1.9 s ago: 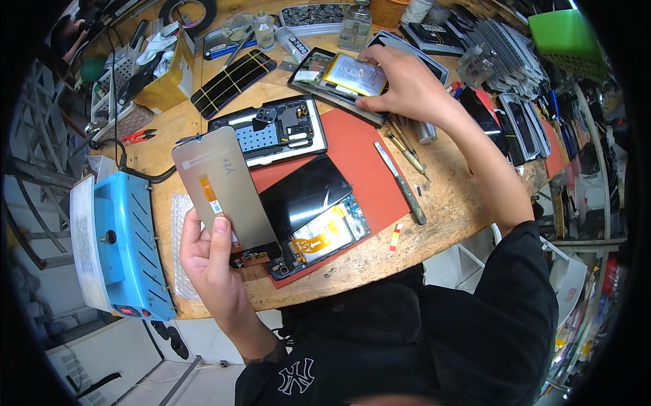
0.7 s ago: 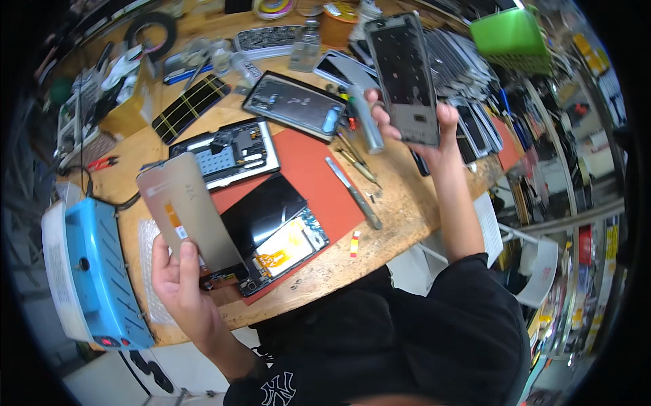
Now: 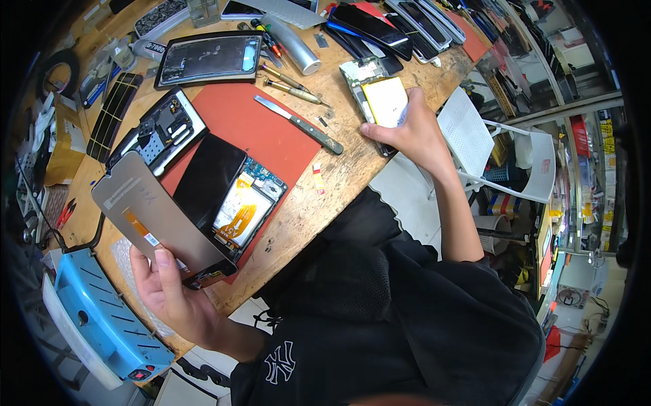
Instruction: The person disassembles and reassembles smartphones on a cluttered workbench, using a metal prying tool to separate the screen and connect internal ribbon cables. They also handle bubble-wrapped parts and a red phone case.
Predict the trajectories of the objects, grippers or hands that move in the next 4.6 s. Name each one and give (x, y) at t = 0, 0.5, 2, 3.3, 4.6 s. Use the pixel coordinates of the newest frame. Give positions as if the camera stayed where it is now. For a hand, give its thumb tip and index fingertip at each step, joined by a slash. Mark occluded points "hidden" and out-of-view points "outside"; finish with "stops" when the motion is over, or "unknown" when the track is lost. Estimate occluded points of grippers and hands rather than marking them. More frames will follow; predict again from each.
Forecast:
phone display panel with orange ribbon cable: (158, 218) (163, 224) (335, 133) (371, 157) (348, 221)
opened phone body with yellow-edged battery: (378, 99) (377, 105) (372, 109) hidden (383, 128)
left hand: (161, 252)/(149, 226) (159, 249)/(150, 226) (338, 142)/(320, 122) (340, 161)/(337, 149) (347, 191)/(321, 199)
right hand: (363, 126)/(404, 101) (367, 124)/(401, 92) (375, 137)/(375, 122) (399, 124)/(379, 110) (378, 229)/(366, 215)

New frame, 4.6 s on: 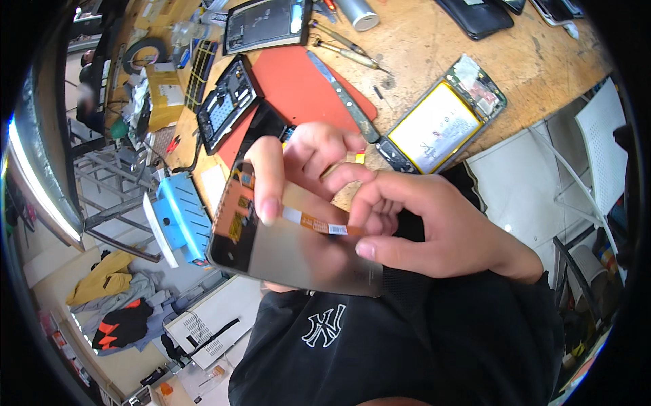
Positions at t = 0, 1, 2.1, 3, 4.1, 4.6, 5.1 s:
phone display panel with orange ribbon cable: (297, 239) (323, 227) (426, 156) (426, 152) (427, 152) (433, 155) (433, 157)
left hand: (258, 226)/(267, 214) (269, 169)/(315, 191) (427, 162)/(424, 137) (424, 155)/(418, 144) (429, 156)/(419, 138) (437, 159)/(428, 136) (434, 159)/(427, 136)
right hand: (363, 250)/(361, 229) (408, 158)/(404, 136) (485, 133)/(478, 104) (472, 140)/(461, 104) (473, 125)/(462, 102) (490, 148)/(489, 104) (484, 162)/(477, 121)

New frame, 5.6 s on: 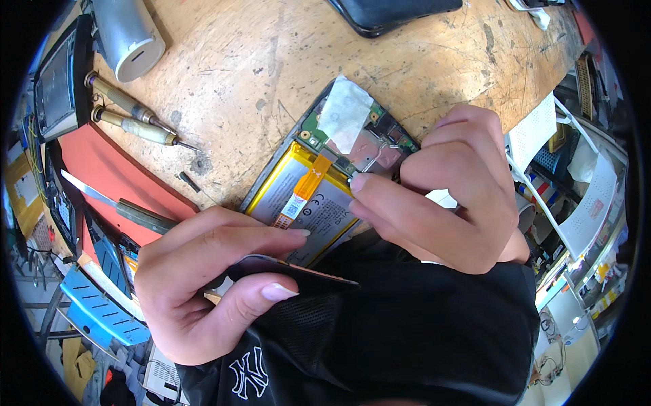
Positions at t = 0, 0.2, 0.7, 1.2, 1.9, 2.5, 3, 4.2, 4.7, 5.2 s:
phone display panel with orange ribbon cable: (295, 272) (294, 275) (298, 232) (298, 243) (182, 252) (181, 229) (181, 211) (159, 225) stops
opened phone body with yellow-edged battery: (325, 171) (325, 171) (325, 171) (343, 173) (307, 137) (240, 136) (221, 95) (206, 118) stops
left hand: (316, 298)/(279, 233) (318, 299)/(279, 236) (294, 259)/(286, 228) (306, 280)/(267, 253) (212, 264)/(162, 200) (194, 215)/(171, 190) (164, 186)/(114, 158) (133, 120)/(165, 97) stops
right hand: (377, 200)/(367, 182) (378, 198)/(369, 181) (392, 201)/(354, 102) (376, 196)/(367, 101) (326, 113)/outside (305, 136)/(278, 83) (298, 85)/(272, 43) (278, 116)/(254, 85) (273, 121)/(248, 92) (275, 121)/(252, 93)

